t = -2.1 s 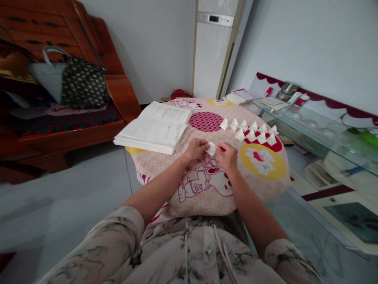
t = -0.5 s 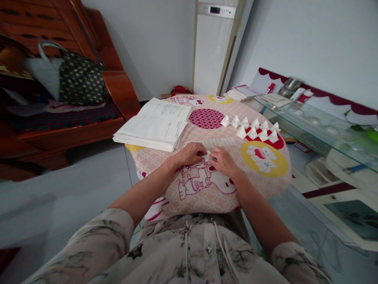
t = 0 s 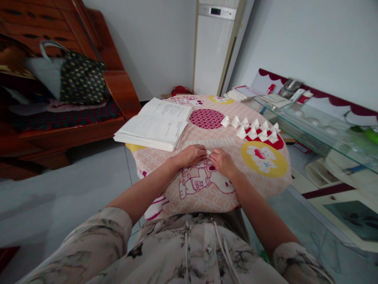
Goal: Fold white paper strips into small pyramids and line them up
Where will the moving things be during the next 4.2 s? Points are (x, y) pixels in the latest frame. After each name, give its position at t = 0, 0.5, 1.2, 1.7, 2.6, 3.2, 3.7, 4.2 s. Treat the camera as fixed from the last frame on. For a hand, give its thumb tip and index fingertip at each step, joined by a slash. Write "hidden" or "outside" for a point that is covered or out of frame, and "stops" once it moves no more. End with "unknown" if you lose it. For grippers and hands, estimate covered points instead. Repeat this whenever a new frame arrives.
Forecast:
left hand: (206, 157)/(205, 160) (204, 152)/(201, 155) (203, 152)/(199, 154) (204, 152)/(204, 151) (210, 150)/(207, 153) (213, 151)/(206, 156) (212, 146)/(207, 151) (212, 146)/(206, 151)
right hand: (210, 157)/(210, 162) (211, 153)/(213, 159) (211, 154)/(215, 157) (214, 154)/(213, 155) (213, 153)/(215, 156) (212, 153)/(216, 156) (211, 149)/(215, 154) (210, 149)/(212, 155)

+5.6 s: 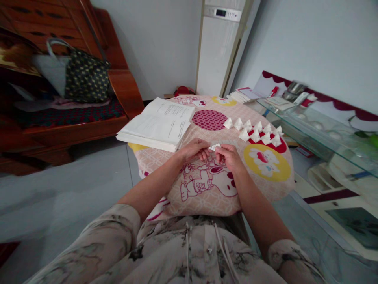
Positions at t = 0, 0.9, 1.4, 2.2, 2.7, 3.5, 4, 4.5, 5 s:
left hand: (212, 144)/(211, 152) (215, 143)/(211, 150) (213, 150)/(209, 152) (214, 150)/(208, 154) (218, 149)/(211, 156) (215, 150)/(209, 153) (215, 144)/(210, 146) stops
right hand: (215, 148)/(217, 154) (217, 147)/(217, 152) (214, 150)/(215, 155) (214, 152)/(218, 156) (212, 152)/(214, 158) (214, 148)/(218, 157) (214, 145)/(212, 150) (209, 150)/(208, 142) (209, 150)/(208, 143)

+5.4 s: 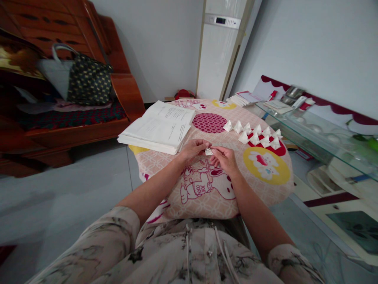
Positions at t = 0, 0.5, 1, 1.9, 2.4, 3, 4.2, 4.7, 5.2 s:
left hand: (213, 144)/(210, 147) (212, 143)/(213, 146) (214, 151)/(214, 142) (206, 157)/(210, 149) (209, 157)/(212, 154) (208, 153)/(210, 154) (206, 152)/(209, 153) (204, 152)/(206, 152) (201, 151)/(204, 152)
right hand: (212, 150)/(208, 149) (215, 147)/(214, 153) (218, 148)/(218, 151) (220, 150)/(218, 151) (215, 156)/(211, 157) (217, 153)/(214, 155) (213, 155)/(210, 156) stops

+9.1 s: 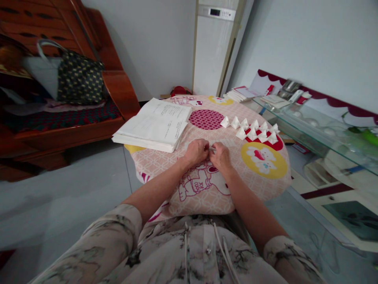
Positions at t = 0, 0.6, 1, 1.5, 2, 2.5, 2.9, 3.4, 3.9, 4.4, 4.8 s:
left hand: (205, 150)/(208, 150) (209, 151)/(210, 151) (208, 153)/(209, 154) (209, 153)/(212, 152) (210, 154)/(215, 154) (209, 154)/(213, 153) (208, 153)/(212, 152) (207, 152)/(210, 152) (206, 152)/(208, 153) (206, 143)/(206, 143) (204, 155)/(207, 146)
right hand: (213, 151)/(210, 150) (215, 150)/(212, 153) (220, 151)/(216, 152) (220, 154)/(218, 152) (217, 151)/(217, 153) (221, 154)/(217, 152) (221, 153)/(215, 154) (218, 156)/(216, 157) (219, 154)/(218, 158) (218, 153)/(218, 158) (219, 155)/(214, 153)

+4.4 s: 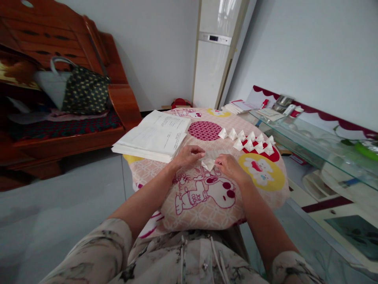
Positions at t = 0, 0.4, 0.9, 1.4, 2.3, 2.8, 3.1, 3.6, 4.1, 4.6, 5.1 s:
small white folded paper pyramid: (209, 164) (209, 163) (210, 161) (211, 166) (211, 165) (210, 164) (209, 163) (219, 150) (227, 141) stops
left hand: (204, 154)/(204, 154) (202, 166)/(206, 157) (211, 165)/(212, 161) (206, 169)/(209, 165) (206, 169)/(209, 162) (201, 167)/(206, 157) (199, 166)/(203, 160) (196, 161)/(200, 155) (196, 159)/(199, 157) stops
right hand: (216, 164)/(216, 169) (217, 166)/(212, 164) (216, 165)/(211, 161) (218, 166)/(215, 169) (219, 166)/(213, 166) (220, 162)/(215, 160) (219, 162)/(214, 162) (227, 156)/(223, 157) (232, 145)/(228, 146) (231, 146)/(226, 146) (213, 154)/(212, 156)

